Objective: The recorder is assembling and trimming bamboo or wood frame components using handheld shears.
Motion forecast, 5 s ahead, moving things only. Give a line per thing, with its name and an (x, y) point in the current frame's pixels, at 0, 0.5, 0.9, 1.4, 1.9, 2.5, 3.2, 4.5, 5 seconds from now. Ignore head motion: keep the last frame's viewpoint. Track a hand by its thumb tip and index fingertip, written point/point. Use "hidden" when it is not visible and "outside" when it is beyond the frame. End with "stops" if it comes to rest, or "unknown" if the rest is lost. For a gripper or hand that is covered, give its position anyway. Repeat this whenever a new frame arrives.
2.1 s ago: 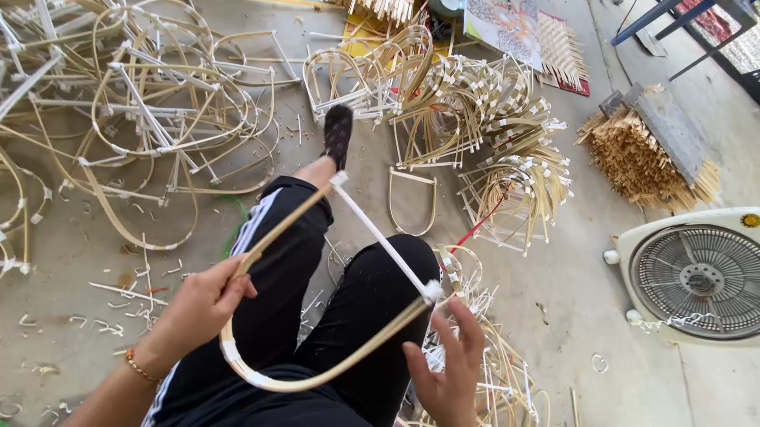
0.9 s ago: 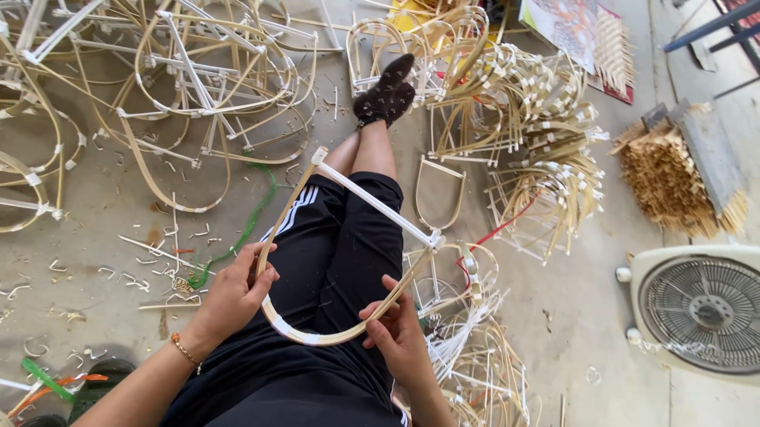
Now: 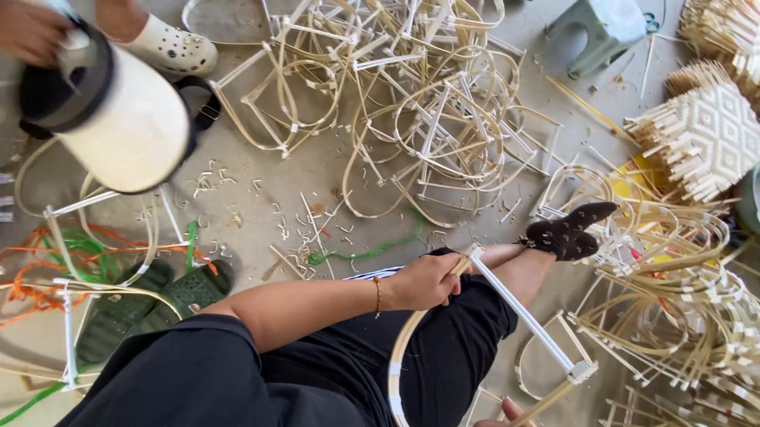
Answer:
U-shaped bamboo frame with white crossbar: (481, 350) (476, 346) (434, 332) (436, 339) (473, 372) (496, 408) (486, 349) (406, 278) (389, 315)
left hand: (454, 277)/(468, 272) (456, 257)/(457, 264) (444, 252)/(451, 260) (450, 265)/(454, 272) (463, 370)/(483, 328) outside/(526, 390) (463, 281)/(474, 268) (438, 287)/(443, 289) (441, 319)/(453, 319)
right hand: (444, 401)/(477, 374) (437, 412)/(473, 383) outside/(427, 397) outside/(414, 399) (474, 410)/(479, 387) (475, 406)/(484, 383) outside outside outside

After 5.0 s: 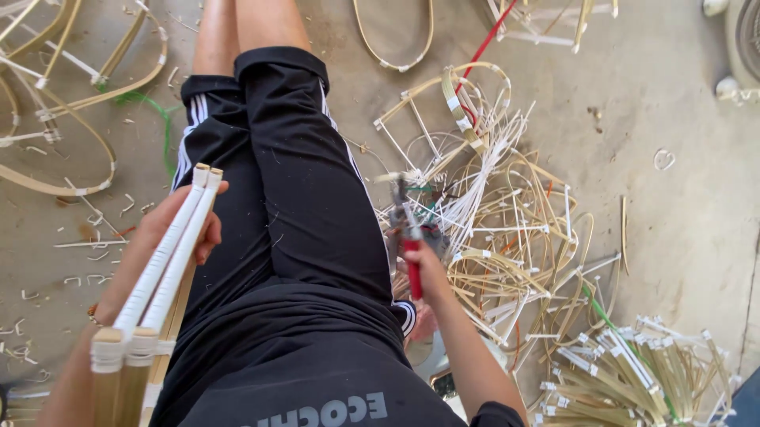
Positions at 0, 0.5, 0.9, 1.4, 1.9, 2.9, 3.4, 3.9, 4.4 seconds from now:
U-shaped bamboo frame with white crossbar: (154, 297) (187, 320) (231, 339) (262, 354) (251, 338) (266, 343) (233, 308) hidden hidden
red-handled pruning shears: (410, 235) (421, 241) (357, 238) (319, 262) (339, 256) (320, 270) (319, 234) (327, 279) (323, 300)
left hand: (206, 214)/(226, 188) (222, 219)/(240, 203) (255, 228)/(266, 239) (274, 251)/(277, 251) (273, 242)/(270, 268) (286, 243)/(303, 234) (281, 224)/(300, 219) (171, 88)/(167, 56) (260, 190)/(251, 152)
right hand: (409, 254)/(398, 232) (430, 283)/(406, 254) (373, 277)/(370, 238) (374, 260)/(362, 226) (364, 293)/(346, 249) (349, 305)/(336, 234) (342, 261)/(332, 237) (352, 283)/(338, 251) (344, 266)/(323, 243)

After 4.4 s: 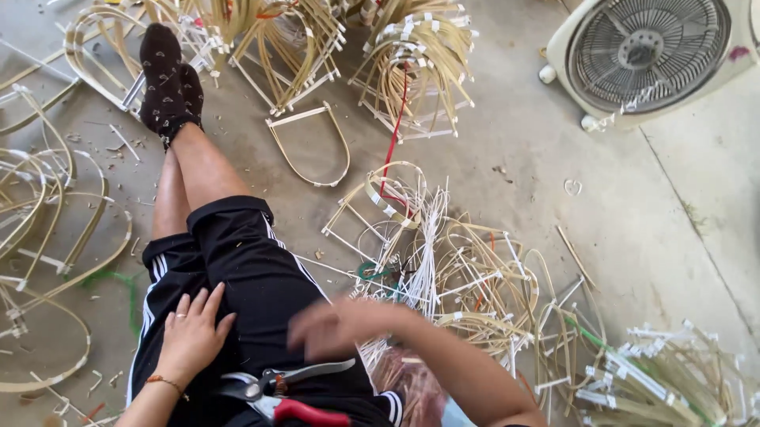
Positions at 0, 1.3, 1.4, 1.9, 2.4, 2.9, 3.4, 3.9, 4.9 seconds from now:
red-handled pruning shears: (275, 394) (275, 394) (275, 394) (275, 394) (275, 394) (275, 394) (275, 394) (275, 394) (351, 295)
U-shaped bamboo frame with white crossbar: (366, 216) (295, 230) (301, 232) (300, 298) (276, 291) (241, 358) (228, 369) (240, 340) (195, 361)
left hand: (233, 314)/(218, 284) (216, 274)/(208, 240) (222, 277)/(214, 244) (201, 273)/(217, 266) (171, 290)/(196, 264) (248, 352)/(251, 360) (255, 355)/(253, 346) (261, 323)/(251, 319) (149, 288)/(173, 282)
right hand: (317, 356)/(293, 342) (374, 263)/(391, 212) (362, 255)/(351, 217) (342, 364)/(337, 329) (337, 314)/(324, 282) (291, 322)/(293, 337) (269, 330)/(293, 334) (285, 286)/(297, 304) (389, 269)/(372, 265)

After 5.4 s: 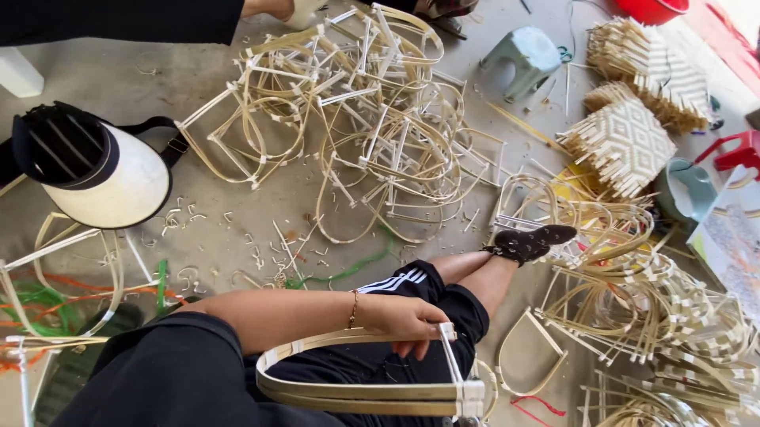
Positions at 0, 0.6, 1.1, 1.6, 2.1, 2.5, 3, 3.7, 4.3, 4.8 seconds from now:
red-handled pruning shears: outside outside outside outside (457, 410) (461, 376) outside outside (432, 398) (432, 398)
U-shaped bamboo frame with white crossbar: (374, 370) (329, 409) (334, 410) (324, 415) (382, 351) (329, 417) (324, 385) (394, 359) (371, 365) (363, 364)
left hand: (445, 329)/(450, 338) (431, 365)/(435, 377) (425, 374)/(429, 385) (416, 378)/(417, 388) (421, 292)/(431, 289) (403, 370)/(399, 376) (411, 371)/(404, 384) (442, 313)/(441, 315) (410, 397)/(404, 396) (400, 414)/(396, 397)

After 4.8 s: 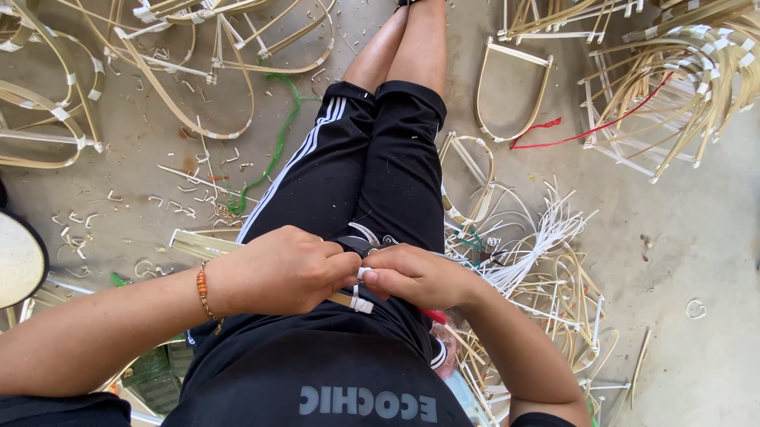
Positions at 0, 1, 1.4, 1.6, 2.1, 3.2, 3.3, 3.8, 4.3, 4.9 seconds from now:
red-handled pruning shears: (374, 244) (438, 269) (415, 266) (408, 271) (401, 262) (393, 271) stops
U-shaped bamboo frame with white crossbar: (279, 270) (256, 268) (271, 317) (282, 323) (268, 311) (437, 178) (469, 207) (467, 241) (475, 177) (483, 200)
left hand: (349, 286)/(336, 274) (336, 141)/(362, 110) (366, 227)/(386, 224) (372, 232)/(385, 236) (366, 231)/(380, 233) (365, 140)/(379, 96) (371, 190)/(395, 151) (360, 226)/(390, 194) (370, 216)/(382, 181) (375, 239)/(392, 199)
right hand: (365, 274)/(386, 291) (428, 303)/(423, 282) (410, 323)/(416, 246) (407, 327)/(414, 250) (396, 308)/(399, 248) (428, 244)/(426, 226) (445, 236)/(444, 216) (454, 231)/(452, 208) (388, 232)/(413, 194) (408, 225)/(416, 196)

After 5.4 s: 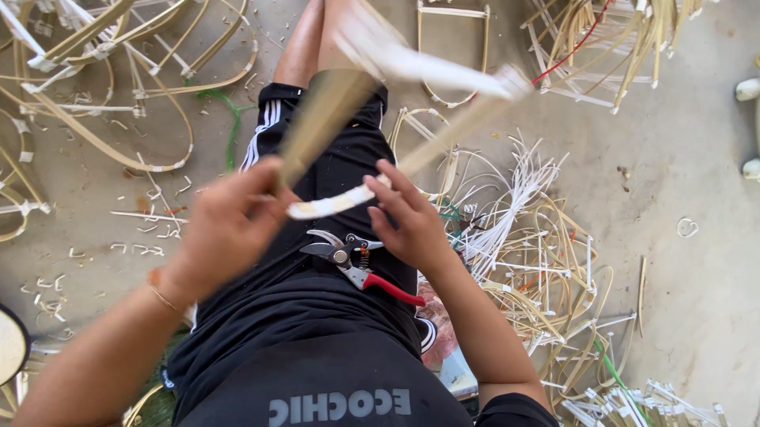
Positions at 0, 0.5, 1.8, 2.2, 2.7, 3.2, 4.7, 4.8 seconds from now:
U-shaped bamboo frame with white crossbar: (423, 154) (423, 154) (321, 146) (351, 188) (417, 195) (341, 192) (196, 72) hidden
left hand: (286, 196)/(286, 166) (201, 168)/(195, 147) (263, 168)/(263, 134) (262, 181)/(265, 163) (298, 240)/(300, 184) (268, 185)/(263, 154) (182, 144)/(186, 113) unknown
right hand: (374, 211)/(374, 183) (397, 200)/(399, 197) (388, 257)/(392, 231) (402, 240)/(402, 218) (398, 213)/(392, 192) (407, 213)/(403, 186) (436, 197)/(440, 172) (444, 195)/(449, 176)

